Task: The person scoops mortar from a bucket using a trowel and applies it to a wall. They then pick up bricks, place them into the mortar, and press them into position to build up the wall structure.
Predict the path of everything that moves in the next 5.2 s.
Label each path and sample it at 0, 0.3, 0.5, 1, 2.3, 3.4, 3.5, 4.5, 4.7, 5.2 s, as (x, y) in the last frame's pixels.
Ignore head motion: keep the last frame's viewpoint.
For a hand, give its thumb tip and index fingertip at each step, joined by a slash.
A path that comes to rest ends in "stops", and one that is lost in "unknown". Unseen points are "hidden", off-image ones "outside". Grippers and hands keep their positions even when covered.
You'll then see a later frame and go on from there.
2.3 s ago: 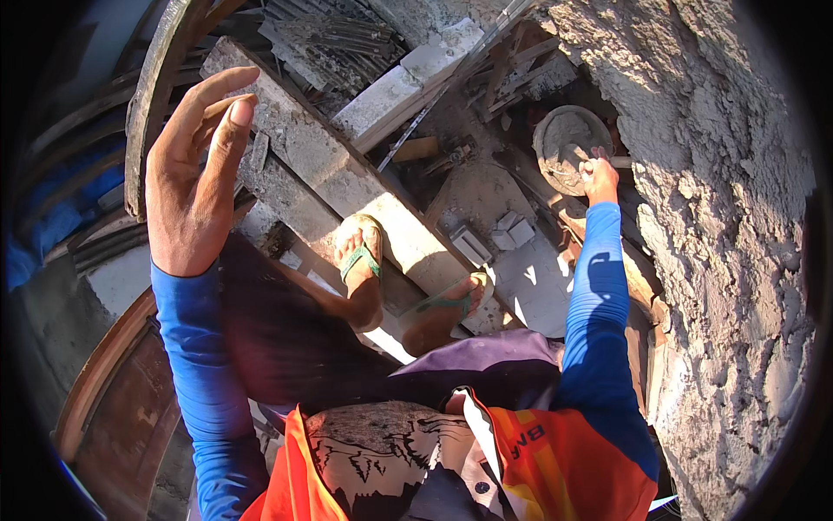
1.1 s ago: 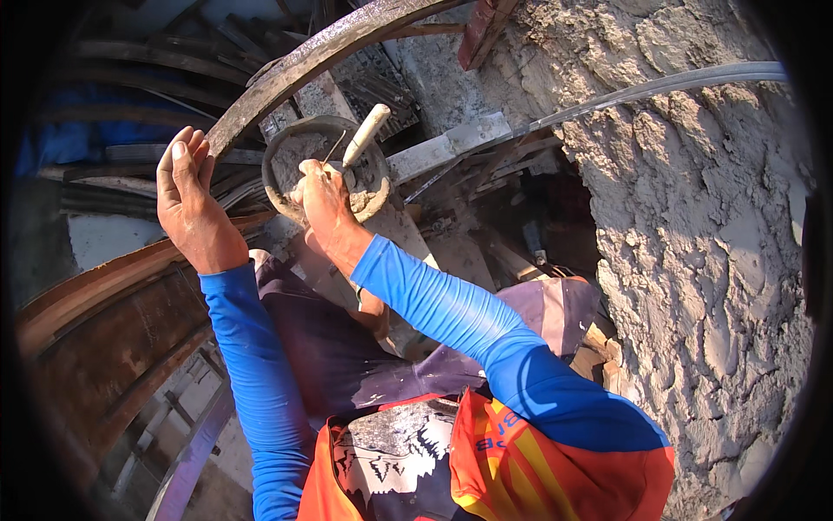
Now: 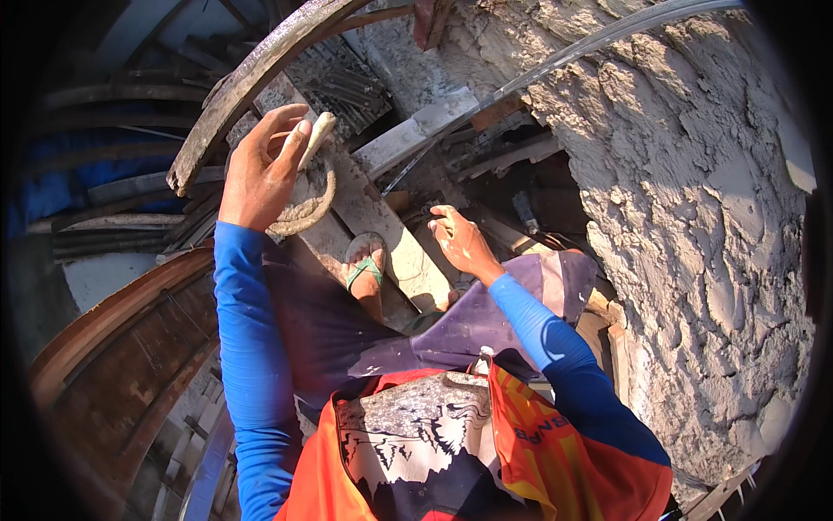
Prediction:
left hand: (308, 124)/(308, 113) (340, 119)/(335, 102) (352, 117)/(346, 101) (354, 122)/(346, 105) (387, 107)/(382, 91) (414, 97)/(404, 88) (413, 97)/(403, 88) (407, 100)/(396, 91) stops
right hand: (437, 225)/(438, 211) (467, 242)/(468, 233) (469, 243)/(470, 234) (472, 241)/(471, 235) (767, 242)/(792, 250) (749, 233)/(779, 235) (749, 232)/(779, 234) unknown

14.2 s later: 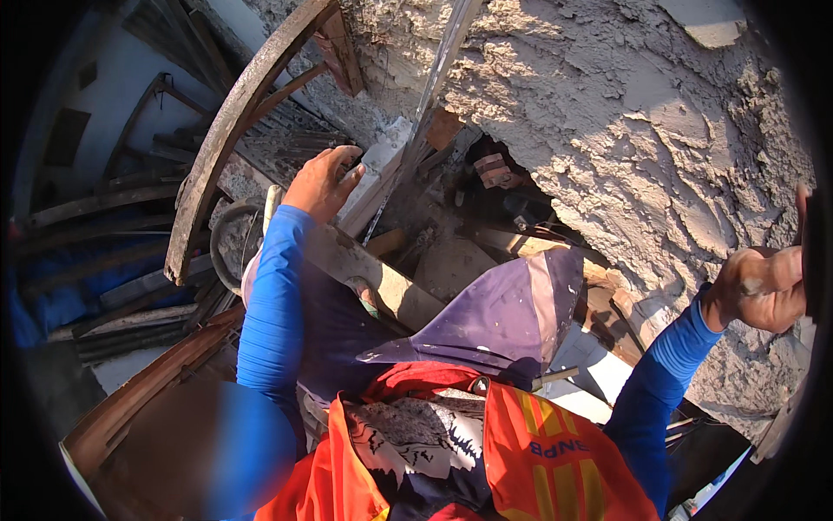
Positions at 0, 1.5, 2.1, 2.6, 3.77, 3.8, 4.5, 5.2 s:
bunch of red bricks: hidden (462, 200) (455, 210) (423, 214) (358, 268) (357, 266) (336, 276) (327, 289)
left hand: (361, 170)/(357, 151) (462, 215)/(436, 216) (453, 221)/(439, 232) (419, 221)/(374, 209) (354, 265)/(331, 269) (354, 264)/(332, 269) (360, 276)/(327, 268) (246, 258)/(214, 280)

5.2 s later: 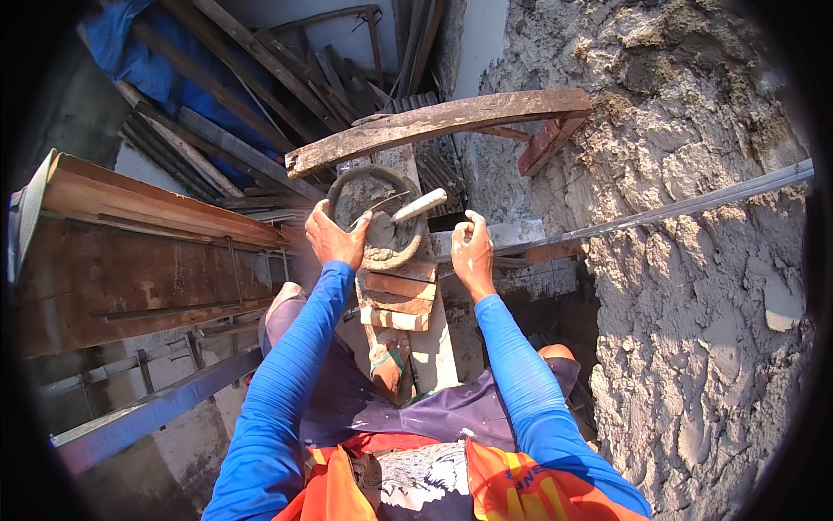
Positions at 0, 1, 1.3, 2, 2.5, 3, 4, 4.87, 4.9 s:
round mortar bucket: (375, 218) (397, 216) (412, 214) (413, 216) (404, 215) (409, 214) (416, 213) (392, 208) (392, 207)
trowel with pale handle: (414, 208) (444, 233) (402, 251) (431, 252) (420, 227) (415, 245) (422, 246) (444, 237) (451, 241)
left hand: (366, 216)/(322, 203) (359, 206)/(345, 203) (373, 209)/(367, 198) (373, 205)/(371, 195) (359, 199)/(350, 193) (367, 192)/(357, 190) (378, 181)/(370, 193) (346, 180)/(344, 179) (346, 180)/(344, 179)
right hand: (457, 227)/(468, 214) (450, 238)/(464, 238) (405, 254)/(416, 265) (434, 254)/(445, 249) (435, 243)/(436, 225) (419, 252)/(424, 256) (429, 248)/(437, 261) (478, 260)/(487, 251) (477, 270)/(486, 263)

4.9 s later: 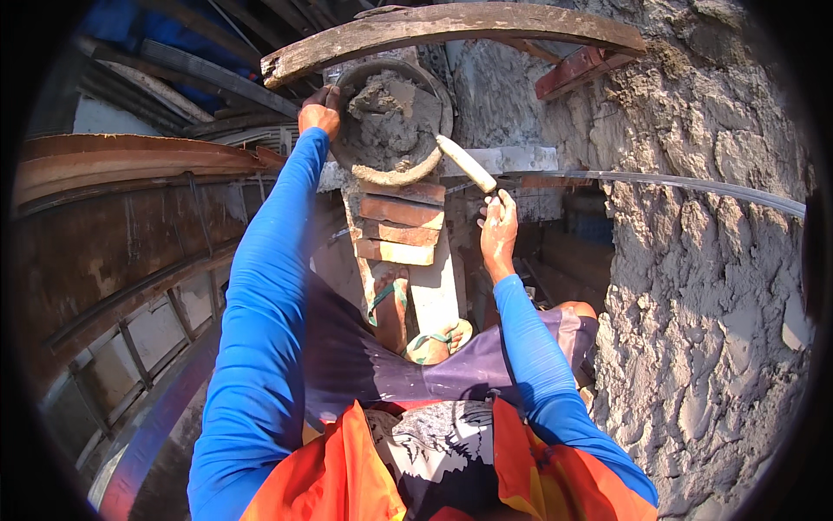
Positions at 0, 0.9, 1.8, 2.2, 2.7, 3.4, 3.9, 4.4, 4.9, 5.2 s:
round mortar bucket: (389, 121) (400, 156) (397, 135) (387, 124) (400, 120) (393, 125) (393, 120) (378, 118) (365, 119) (430, 129)
trowel with pale handle: (461, 159) (461, 159) (449, 154) (434, 139) (410, 163) (413, 147) (395, 141) stops
left hand: (336, 89)/(332, 88) (335, 85)/(337, 82) (334, 93)/(329, 92) (329, 115)/(316, 121) (344, 109)/(326, 111) (335, 104)/(321, 110) (338, 107)/(326, 116) (327, 92)/(324, 89) (311, 105)/(309, 103) (422, 170)/(424, 159)
right hand: (492, 200)/(499, 192) (426, 212)/(452, 203) (455, 166)/(470, 153) (436, 153)/(451, 141) (409, 164)/(419, 173) (424, 149)/(433, 124) (458, 125)/(473, 103) (516, 261)/(521, 253) (531, 266)/(535, 265) (539, 272)/(539, 275)

